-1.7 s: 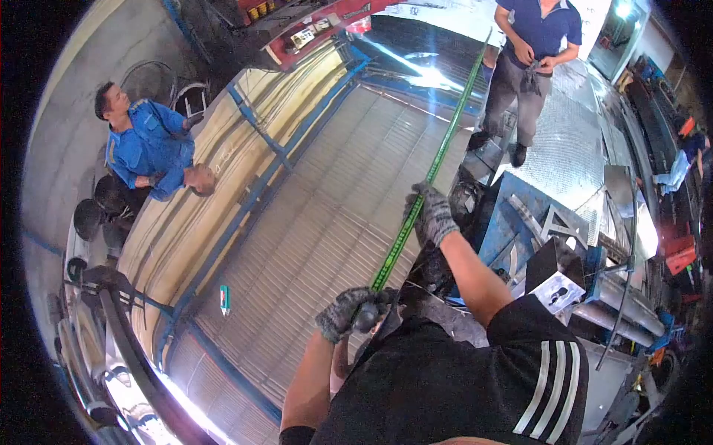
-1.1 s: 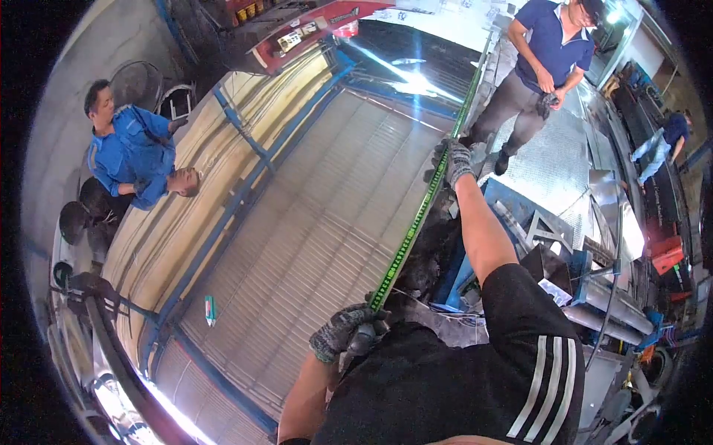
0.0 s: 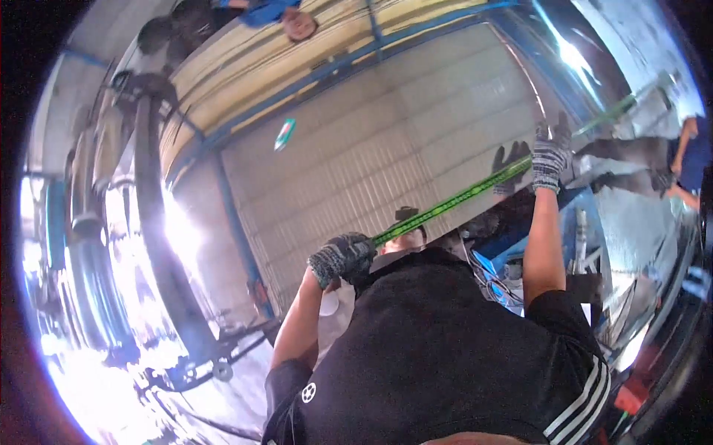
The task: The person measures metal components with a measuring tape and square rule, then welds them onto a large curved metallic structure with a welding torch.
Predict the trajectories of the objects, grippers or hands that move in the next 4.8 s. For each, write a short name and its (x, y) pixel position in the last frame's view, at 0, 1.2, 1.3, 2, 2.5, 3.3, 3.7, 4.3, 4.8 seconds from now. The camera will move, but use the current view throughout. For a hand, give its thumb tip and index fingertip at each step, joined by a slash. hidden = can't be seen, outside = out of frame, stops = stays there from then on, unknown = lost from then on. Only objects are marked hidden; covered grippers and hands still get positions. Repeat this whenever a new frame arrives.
green measuring tape: (446, 207) (401, 234) (399, 234) (387, 239) (404, 225) (408, 225) (419, 221) (381, 242) (357, 256)
teal and white marker pen: (285, 133) (347, 142) (385, 136) (476, 155) (469, 161) (462, 167) (478, 170) (398, 205) (373, 219)
left hand: (367, 259)/(370, 253) (309, 287)/(308, 289) (303, 284)/(306, 287) (289, 288)/(284, 289) (293, 284)/(287, 289) (298, 285)/(291, 294) (302, 291)/(294, 295) (294, 289)/(293, 289) (286, 291)/(281, 294)
right hand: (545, 121)/(562, 115) (359, 129)/(355, 135) (399, 126)/(396, 124) (499, 137)/(494, 136) (486, 147)/(481, 142) (489, 155)/(477, 153) (501, 159)/(486, 155) (411, 193)/(409, 188) (383, 211)/(384, 200)

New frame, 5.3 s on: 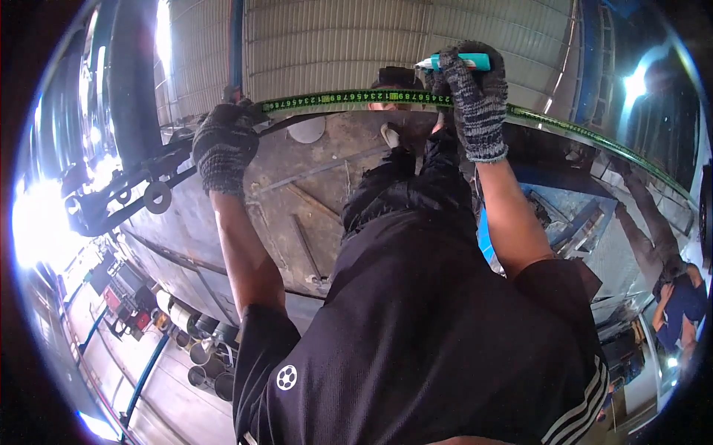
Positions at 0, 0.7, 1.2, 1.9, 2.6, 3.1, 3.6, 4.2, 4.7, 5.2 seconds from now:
green measuring tape: (390, 97) (372, 97) (369, 96) (368, 97) (363, 97) (367, 100) (406, 133) (450, 179) (528, 154) (537, 173)
teal and white marker pen: (452, 62) (420, 66) (416, 72) (412, 74) (407, 75) (422, 62) (502, 172) (511, 172) (516, 156) (547, 178)
left hand: (248, 112)/(248, 111) (248, 112)/(236, 113) (249, 110)/(239, 112) (248, 108)/(238, 108) (250, 113)/(243, 111) (223, 120)/(220, 122) (283, 199)/(285, 203) (308, 238)/(319, 233) (328, 221)/(339, 215) (355, 211)/(365, 206)
right hand: (447, 64)/(453, 54) (409, 71)/(415, 54) (405, 75)/(413, 61) (395, 79)/(407, 65) (392, 77)/(404, 68) (415, 56)/(421, 52) (506, 153)/(492, 151) (521, 146)/(516, 145) (496, 167)/(507, 157) (518, 182)/(548, 165)

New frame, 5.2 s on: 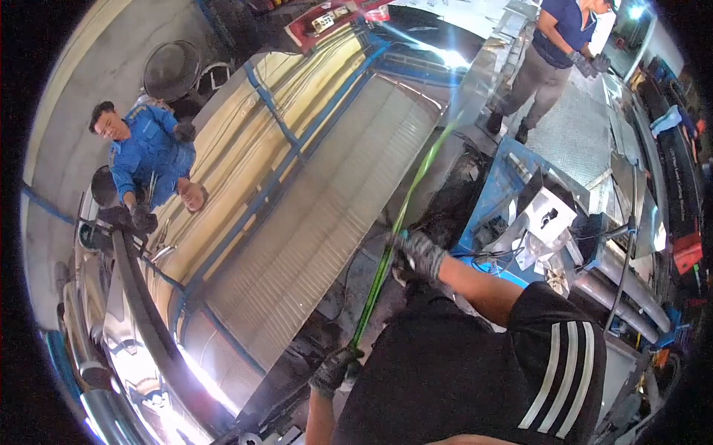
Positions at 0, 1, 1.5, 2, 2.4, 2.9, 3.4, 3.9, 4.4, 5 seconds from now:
green measuring tape: (392, 245) (372, 302) (375, 296) (372, 306) (424, 256) (454, 253) (463, 276) (518, 281) (521, 263) hidden
teal and white marker pen: (402, 236) hidden hidden (388, 278) (419, 280) (444, 270) (484, 265) (525, 283) (535, 273) hidden
left hand: (356, 361)/(361, 356) (353, 356)/(346, 355) (360, 349)/(347, 339) (375, 327)/(362, 320) (417, 297)/(404, 290) (427, 288)/(421, 277) (462, 275)/(469, 277) (513, 276)/(521, 277) (524, 270)/(520, 265) (531, 273)/(528, 268)
right hand: (398, 259)/(394, 233) (403, 242)/(398, 239) (404, 240)/(400, 226) (384, 293)/(379, 287) (420, 286)/(413, 277) (445, 279)/(438, 269) (480, 273)/(479, 266) (524, 284)/(518, 279) (532, 276)/(533, 273) (565, 211)/(562, 212)

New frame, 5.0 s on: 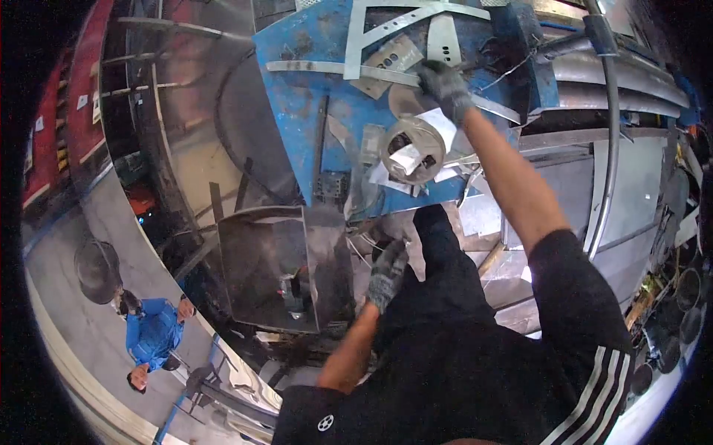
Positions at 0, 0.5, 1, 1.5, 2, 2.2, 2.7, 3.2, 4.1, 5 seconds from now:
triangular metal square rule: (384, 24) (375, 24) (149, 124) (197, 338) (240, 384) (241, 393) (244, 387) (243, 390) (246, 386) (248, 384)
left hand: (403, 255)/(399, 239) (367, 327)/(368, 316) (354, 338)/(347, 328) (303, 359)/(291, 354) (270, 384)/(263, 381) (263, 394)/(263, 386) (268, 379)/(270, 373) (267, 385)/(266, 380) (276, 376)/(269, 378) (272, 378)/(273, 374)
right hand: (419, 69)/(418, 68) (372, 32)/(368, 33) (199, 76)/(165, 69) (217, 323)/(205, 311) (239, 352)/(235, 341) (237, 363)/(234, 352) (248, 359)/(238, 356) (237, 362)/(231, 359) (237, 361)/(232, 364) (233, 354)/(226, 352)

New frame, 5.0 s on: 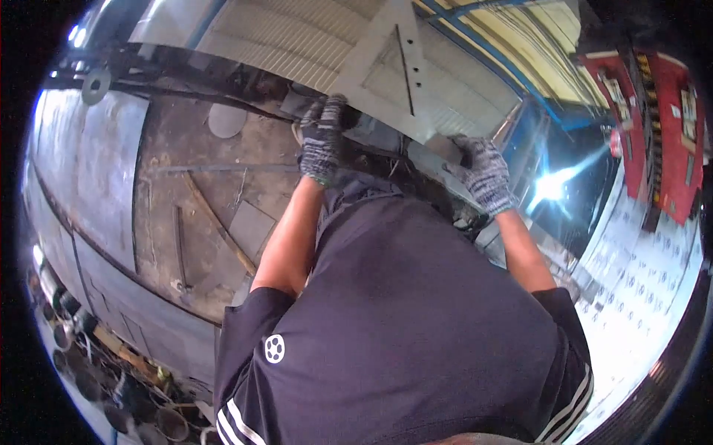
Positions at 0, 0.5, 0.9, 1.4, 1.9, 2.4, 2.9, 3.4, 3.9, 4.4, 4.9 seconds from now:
triangular metal square rule: (388, 76) (387, 72) (390, 69) (392, 68) (396, 67) (384, 66) (380, 59) (397, 59) (398, 82) (404, 74) (404, 74)
left hand: (343, 110)/(342, 108) (344, 112)/(344, 102) (339, 103)/(349, 99) (344, 104)/(353, 101) (351, 107)/(351, 105) (350, 119)/(355, 104) (364, 116)/(359, 111) (353, 99)/(358, 100) (304, 189)/(300, 177) (271, 239)/(270, 241) (199, 231)/(202, 227)
right hand: (452, 166)/(459, 141) (451, 164)/(459, 143) (448, 164)/(457, 140) (449, 165)/(457, 140) (444, 166)/(452, 146) (449, 165)/(453, 142) (449, 156)/(450, 131) (446, 156)/(450, 129) (424, 169)/(419, 143) (333, 222)/(328, 211) (275, 197)/(281, 188)

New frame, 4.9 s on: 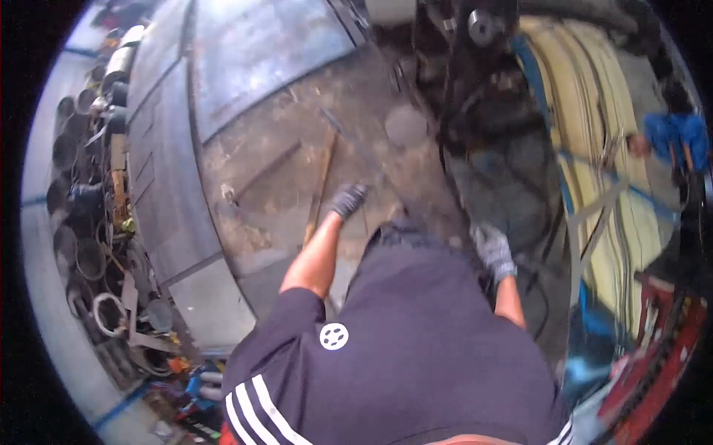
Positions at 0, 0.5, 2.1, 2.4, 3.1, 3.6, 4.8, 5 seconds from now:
long dark flat metal bar: hidden hidden (543, 393) (543, 393) (629, 331) (667, 315) (664, 310) (665, 284)
left hand: (366, 189)/(366, 189) (331, 232)/(330, 238) (488, 214)/(491, 214) (529, 266)/(529, 263) (497, 231)/(504, 229) (543, 244)/(556, 241) (562, 226)/(560, 230) (559, 221)/(555, 227)
right hand: (474, 233)/(476, 230) (470, 265)/(465, 271) (423, 297)/(421, 293) (401, 292)/(398, 288) (409, 317)/(413, 313) (436, 294)/(439, 290) (500, 286)/(503, 281) (514, 281)/(515, 276)

